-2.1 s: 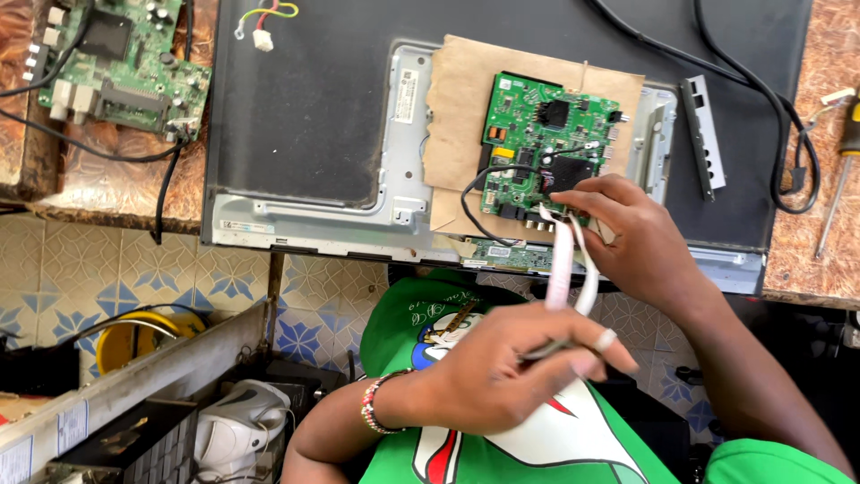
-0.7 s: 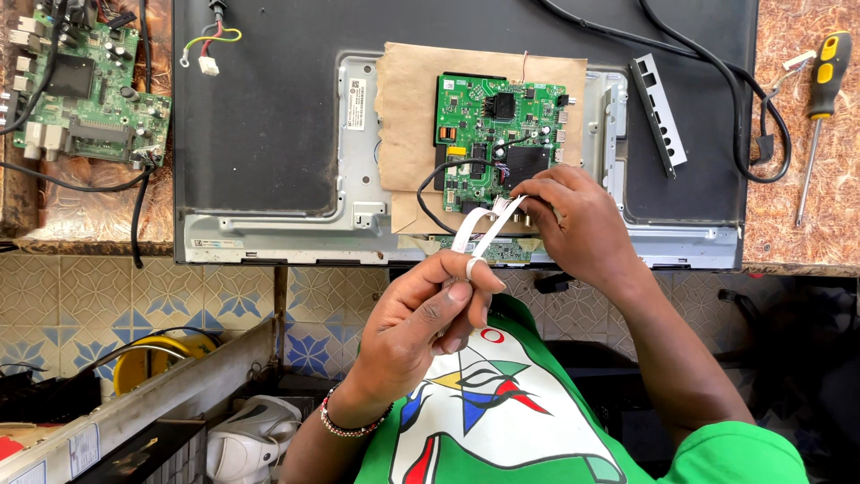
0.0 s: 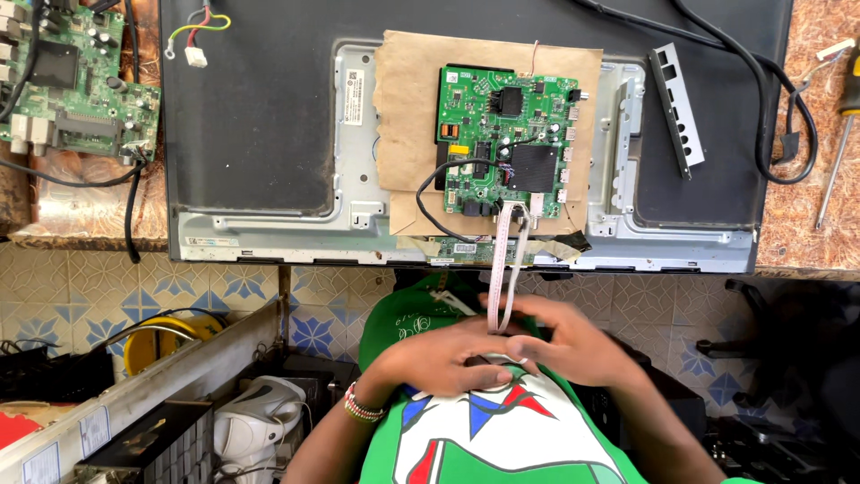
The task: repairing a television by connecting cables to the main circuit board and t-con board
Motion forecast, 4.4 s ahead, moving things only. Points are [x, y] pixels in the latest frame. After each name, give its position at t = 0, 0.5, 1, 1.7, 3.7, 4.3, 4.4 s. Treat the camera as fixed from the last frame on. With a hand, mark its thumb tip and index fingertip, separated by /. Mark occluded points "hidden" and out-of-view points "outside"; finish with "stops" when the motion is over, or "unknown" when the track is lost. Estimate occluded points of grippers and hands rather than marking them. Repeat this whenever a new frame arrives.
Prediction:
white flat ribbon cable: [504, 276] [517, 256] [497, 253] stops
black power cord with white connector: [679, 32] [679, 32] [679, 32] [679, 32] outside [1, 176] [30, 184]
left hand: [508, 377]/[531, 368] [499, 344]/[507, 313] [448, 340]/[465, 319] [223, 200]/[250, 196] outside [351, 318]/[357, 290] [371, 304]/[382, 306]
right hand: [508, 343]/[487, 312] [510, 316]/[509, 294] [554, 327]/[544, 297] [535, 208]/[547, 169] unknown

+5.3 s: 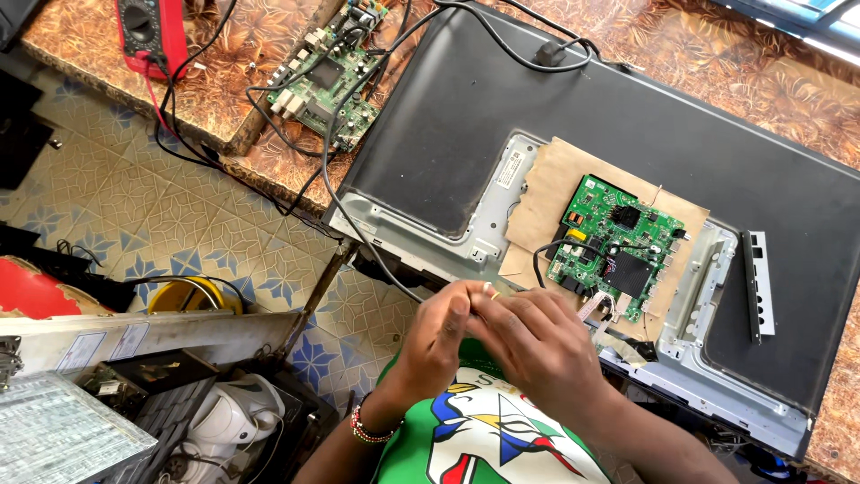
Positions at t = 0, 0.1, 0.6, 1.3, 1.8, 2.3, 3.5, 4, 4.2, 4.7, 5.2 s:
black power cord with white connector: [327, 148] [326, 148] [317, 151] [336, 141] [352, 128] [358, 130] [374, 112] [385, 99] [386, 98] [387, 99] [396, 101]
left hand: [465, 298]/[500, 299] [474, 305]/[492, 297] [477, 312]/[474, 297] [495, 317]/[495, 310] [488, 308]/[488, 301] [481, 303]/[477, 294] [487, 307]/[477, 267] [481, 296]/[477, 287] [486, 296]/[482, 290] [487, 309]/[490, 304] [508, 328]/[512, 291]
right hand: [467, 336]/[479, 297] [494, 316]/[490, 300] [512, 292]/[508, 292] [497, 293]/[493, 291] [495, 293]/[491, 289] [499, 292]/[487, 292] [498, 300]/[496, 284] [505, 298]/[493, 289] [512, 293]/[497, 286] [515, 313]/[509, 299] [524, 324]/[526, 323]

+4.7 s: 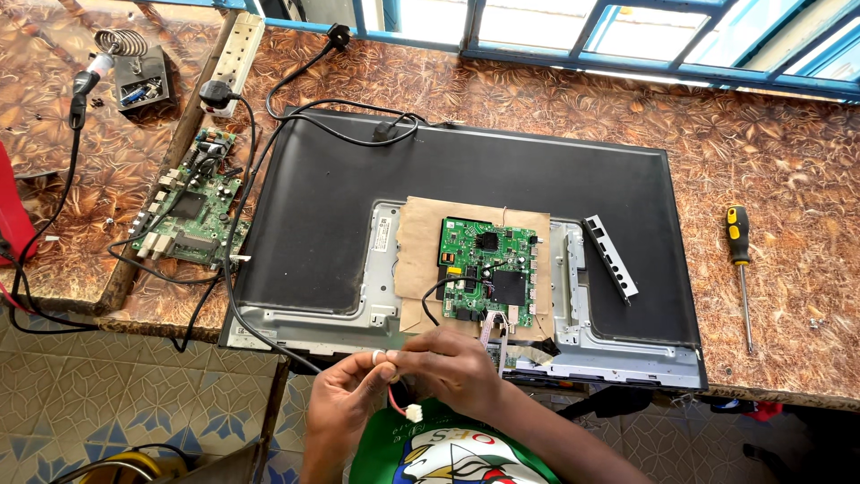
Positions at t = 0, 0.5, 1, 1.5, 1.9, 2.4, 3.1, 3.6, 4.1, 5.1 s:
black power cord with white connector: [234, 219] [237, 220] [243, 222] [216, 281] [216, 282] [233, 273] [255, 233] [257, 228] stops
left hand: [390, 370]/[395, 363] [406, 380]/[406, 344] [393, 368]/[409, 375] [399, 394]/[414, 375] [385, 388]/[389, 378] [427, 393]/[422, 367] [421, 284]/[423, 273] [429, 290]/[432, 280] stops
right hand: [406, 364]/[391, 355] [405, 373]/[410, 371] [420, 366]/[406, 369] [409, 361]/[411, 349] [422, 386]/[422, 377] [444, 386]/[437, 364] [513, 299]/[504, 285] stops

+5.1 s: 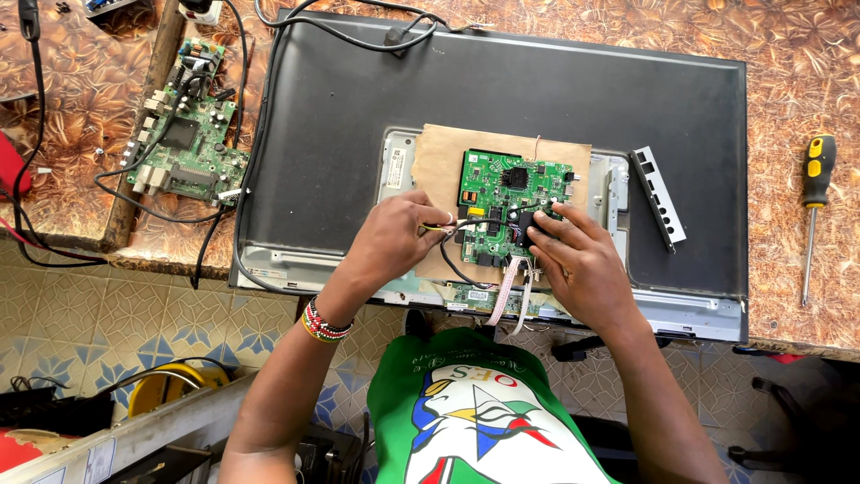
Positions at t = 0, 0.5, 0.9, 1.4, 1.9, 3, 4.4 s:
black power cord with white connector: [251, 159] [250, 156] [249, 159] [249, 157] [250, 159] [250, 163] [249, 176]
left hand: [443, 232]/[454, 225] [443, 231]/[454, 225] [451, 227]/[456, 213] [446, 234]/[451, 220] [447, 228]/[456, 219] [455, 232]/[461, 223] [381, 199]/[397, 191]
right hand: [533, 248]/[525, 233] [532, 248]/[524, 232] [531, 248]/[524, 233] [532, 248]/[525, 232] [531, 249]/[525, 232] [522, 252]/[516, 238] [509, 222]/[506, 213]

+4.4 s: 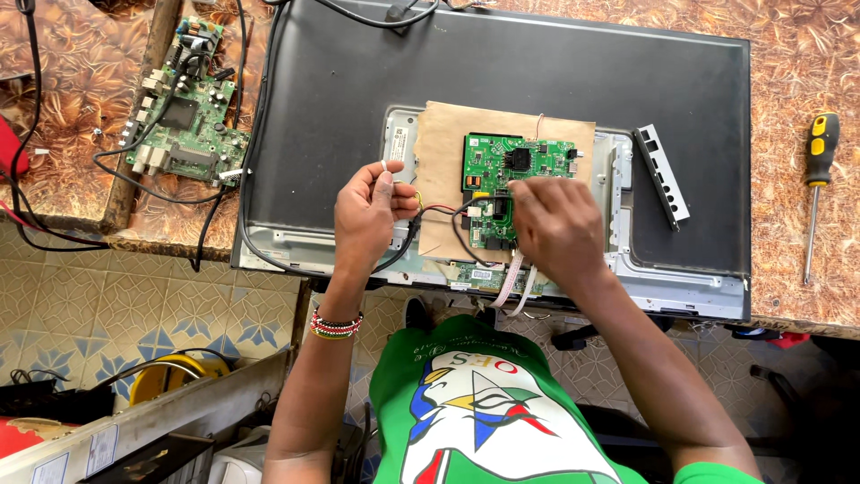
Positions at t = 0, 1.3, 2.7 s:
black power cord with white connector: [250, 151] [238, 219] [232, 191]
left hand: [384, 174]/[400, 166] [319, 284]/[299, 270] [501, 314]/[499, 301]
right hand: [513, 196]/[510, 188] [519, 331]/[503, 330] [507, 321]/[498, 307]

